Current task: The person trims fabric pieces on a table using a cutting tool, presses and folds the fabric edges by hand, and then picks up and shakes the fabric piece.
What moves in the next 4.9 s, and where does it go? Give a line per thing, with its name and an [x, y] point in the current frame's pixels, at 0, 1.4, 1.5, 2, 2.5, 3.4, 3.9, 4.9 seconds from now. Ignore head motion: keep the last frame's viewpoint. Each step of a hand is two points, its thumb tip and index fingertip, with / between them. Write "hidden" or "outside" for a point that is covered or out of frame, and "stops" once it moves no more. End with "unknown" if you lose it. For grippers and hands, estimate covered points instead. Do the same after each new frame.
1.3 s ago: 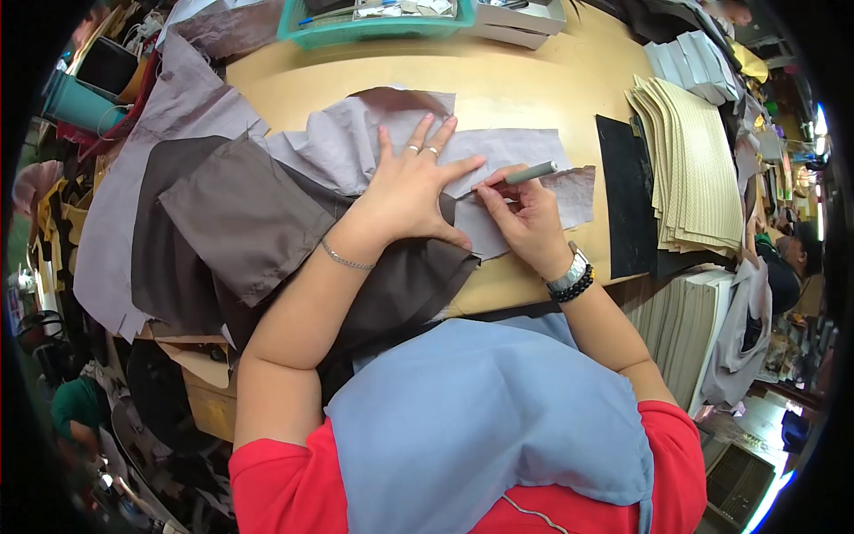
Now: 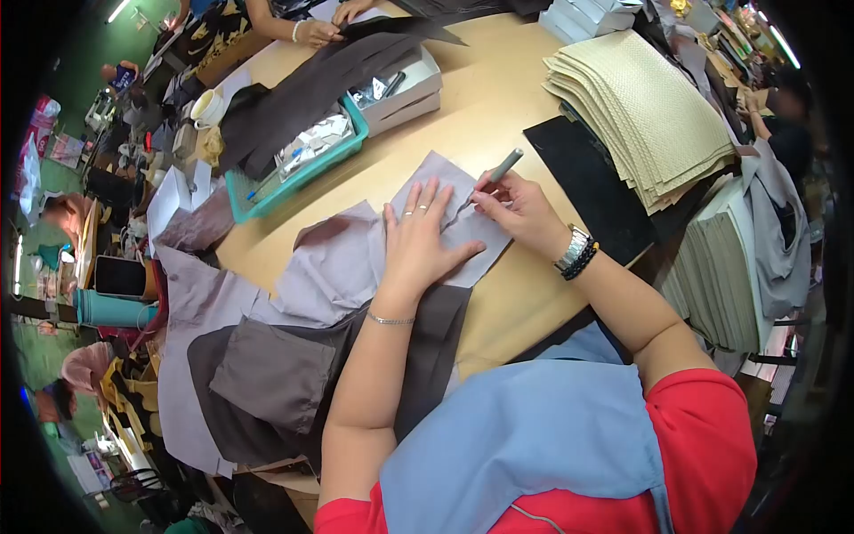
gray-handled pointed tool: [498, 174] [502, 181] [500, 182] [495, 182] [505, 175] [516, 172] stops
left hand: [478, 252]/[445, 189] [479, 251]/[446, 188] [479, 251]/[446, 187] [482, 249]/[457, 198] [478, 251]/[457, 206] [479, 251]/[462, 198] stops

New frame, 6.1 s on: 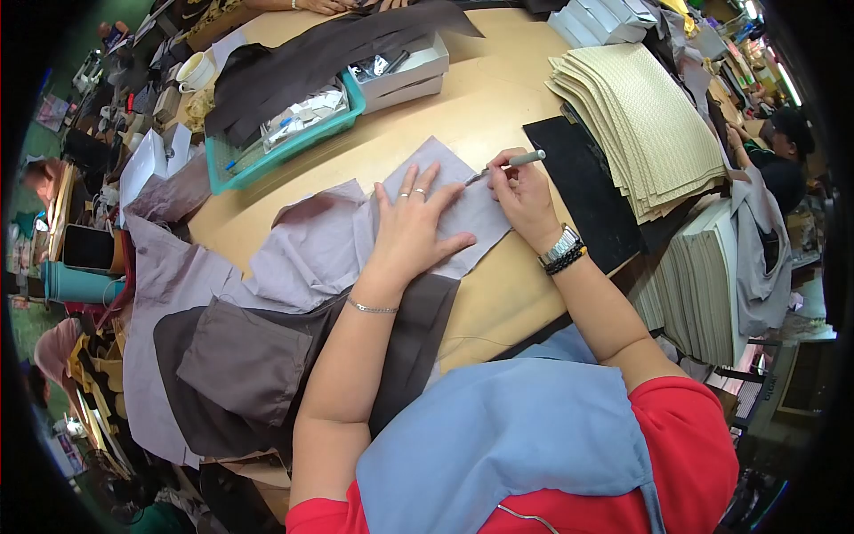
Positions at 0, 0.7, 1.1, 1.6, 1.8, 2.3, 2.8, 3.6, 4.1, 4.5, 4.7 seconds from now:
gray-handled pointed tool: [515, 162] [509, 182] [510, 182] [503, 177] [508, 168] [520, 164] [500, 174] [505, 183] [511, 185] [520, 180] [516, 180]
left hand: [469, 242]/[459, 190] [467, 242]/[450, 193] [467, 243]/[449, 192] [469, 245]/[448, 177] [470, 246]/[448, 177] unknown
right hand: [492, 171]/[495, 166] [478, 194]/[478, 185] [478, 194]/[477, 185] [472, 194]/[473, 187] [476, 184]/[476, 179] [484, 177]/[488, 171] [469, 192]/[472, 185] [469, 195]/[469, 193] [478, 195]/[479, 194] [487, 186]/[489, 183] [484, 187]/[486, 185]

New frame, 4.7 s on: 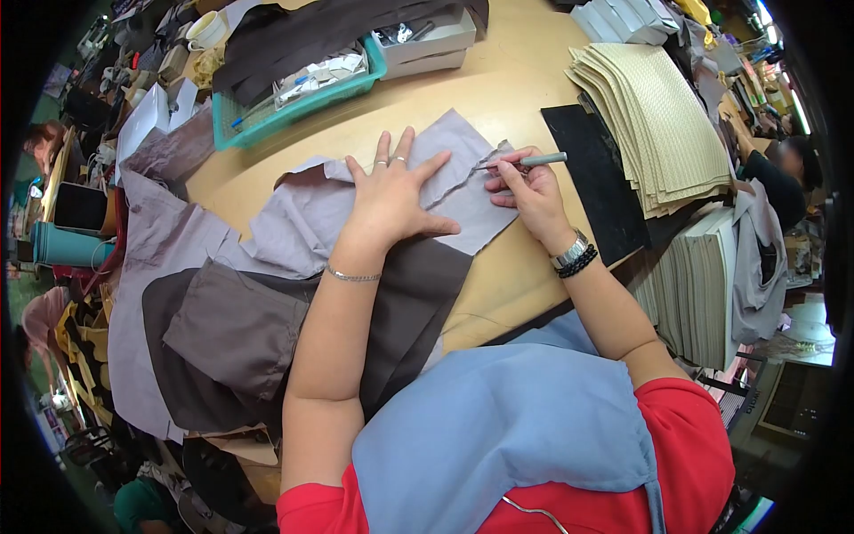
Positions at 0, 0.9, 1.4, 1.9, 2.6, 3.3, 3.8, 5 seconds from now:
gray-handled pointed tool: [534, 160] [502, 174] [493, 176] [487, 178] [493, 186] [480, 191] [466, 190] [478, 199]
lilac and dark brown fabric piece with pocket: hidden hidden [297, 270] [291, 281] [291, 283] hidden hidden [287, 285]
right hand: [501, 164]/[502, 162] [470, 187]/[470, 184] [462, 188]/[463, 187] [466, 189]/[462, 192] [457, 200]/[460, 195] [447, 207]/[450, 202] [438, 211]/[440, 211] [442, 216]/[444, 209]

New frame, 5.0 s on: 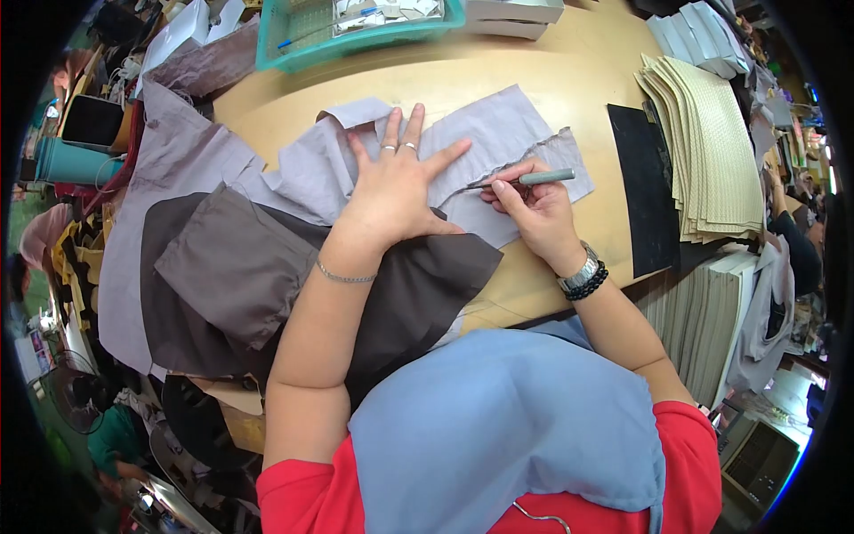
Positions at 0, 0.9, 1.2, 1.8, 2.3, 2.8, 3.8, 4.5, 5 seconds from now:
gray-handled pointed tool: [536, 178] [509, 180] [505, 185] [525, 170] [629, 144] hidden hidden hidden hidden
lilac and dark brown fabric piece with pocket: [310, 227] [312, 229] [310, 227] [328, 225] [347, 224] [364, 218] [381, 214] [381, 212] [366, 222]
right hand: [495, 186]/[498, 178] [474, 195]/[475, 191] [468, 200]/[469, 198] [490, 182]/[484, 183] [619, 165]/[629, 152] [556, 151]/[550, 142] [557, 135]/[560, 128] [553, 156]/[548, 140] [554, 164]/[538, 143]

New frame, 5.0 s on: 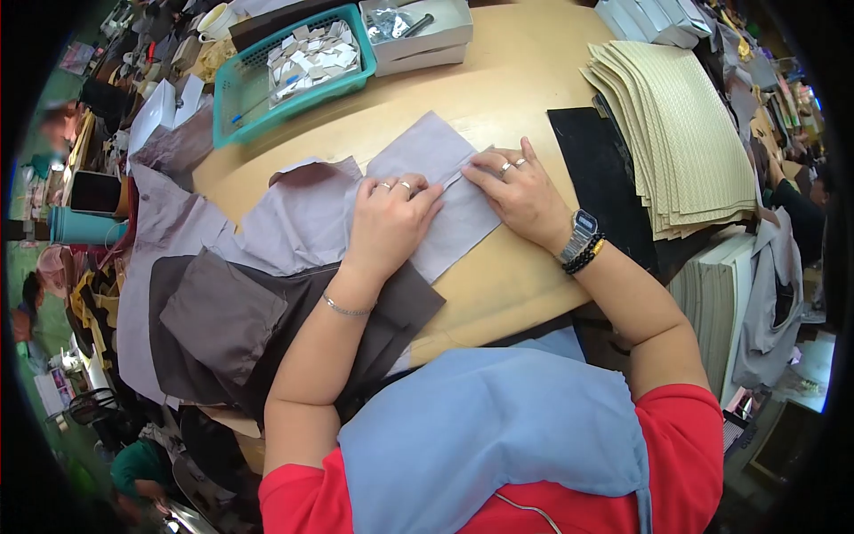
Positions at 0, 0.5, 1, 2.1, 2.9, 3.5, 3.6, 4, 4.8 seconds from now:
lilac and dark brown fabric piece with pocket: [314, 270] [311, 270] [301, 273] [291, 280] [282, 285] [282, 286] [282, 283] [288, 274] [282, 285]
left hand: [439, 204]/[437, 190] [434, 203]/[431, 197] [412, 223]/[407, 218] [389, 248]/[383, 244] [381, 263]/[371, 258] stops
right hand: [489, 187]/[468, 169] [483, 196]/[461, 177] [472, 204]/[446, 184] [440, 237]/[413, 213] [426, 250]/[392, 231] [428, 253]/[384, 238] [427, 254]/[383, 239] [463, 230]/[431, 197] [406, 268]/[388, 239]

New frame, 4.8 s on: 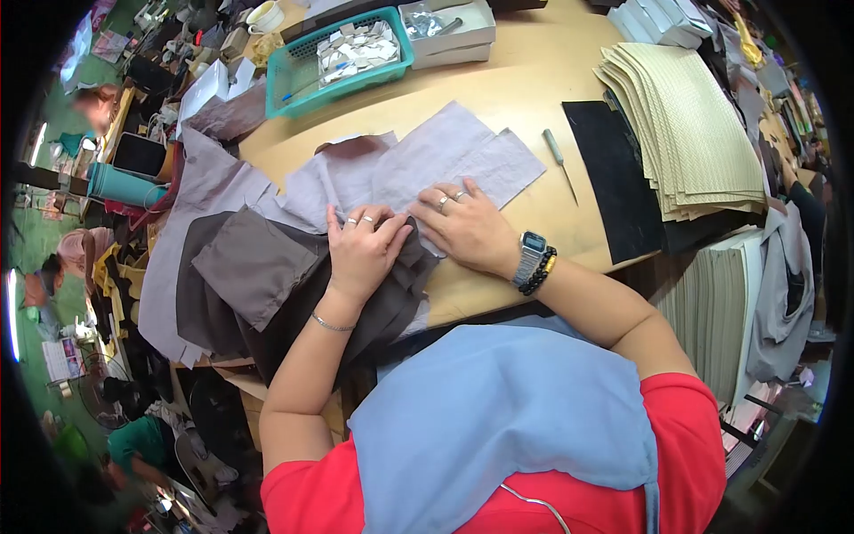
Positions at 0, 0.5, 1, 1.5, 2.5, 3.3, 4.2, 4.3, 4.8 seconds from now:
lilac and dark brown fabric piece with pocket: [318, 238] [325, 241] [343, 244] [343, 252] [689, 230] hidden [792, 284] stops
lilac and dark brown fabric piece: [207, 184] [207, 184] [207, 184] [207, 184] [207, 184] [207, 184] [465, 187] [479, 175] [458, 173]
left hand: [407, 229]/[401, 219] [430, 226]/[409, 206] [412, 188]/[412, 175] [430, 219]/[424, 200] [494, 318]/[429, 229] [347, 205]/[318, 190] [408, 220]/[387, 183] [355, 196]/[325, 166] [308, 156]/[313, 153]
right hand: [432, 230]/[418, 203] [510, 150]/[511, 123] [564, 180]/[553, 132] [473, 196]/[464, 188] [724, 222]/[739, 193] [783, 301]/[790, 293] [565, 179]/[566, 168] [588, 169]/[590, 160] [605, 161]/[602, 156]

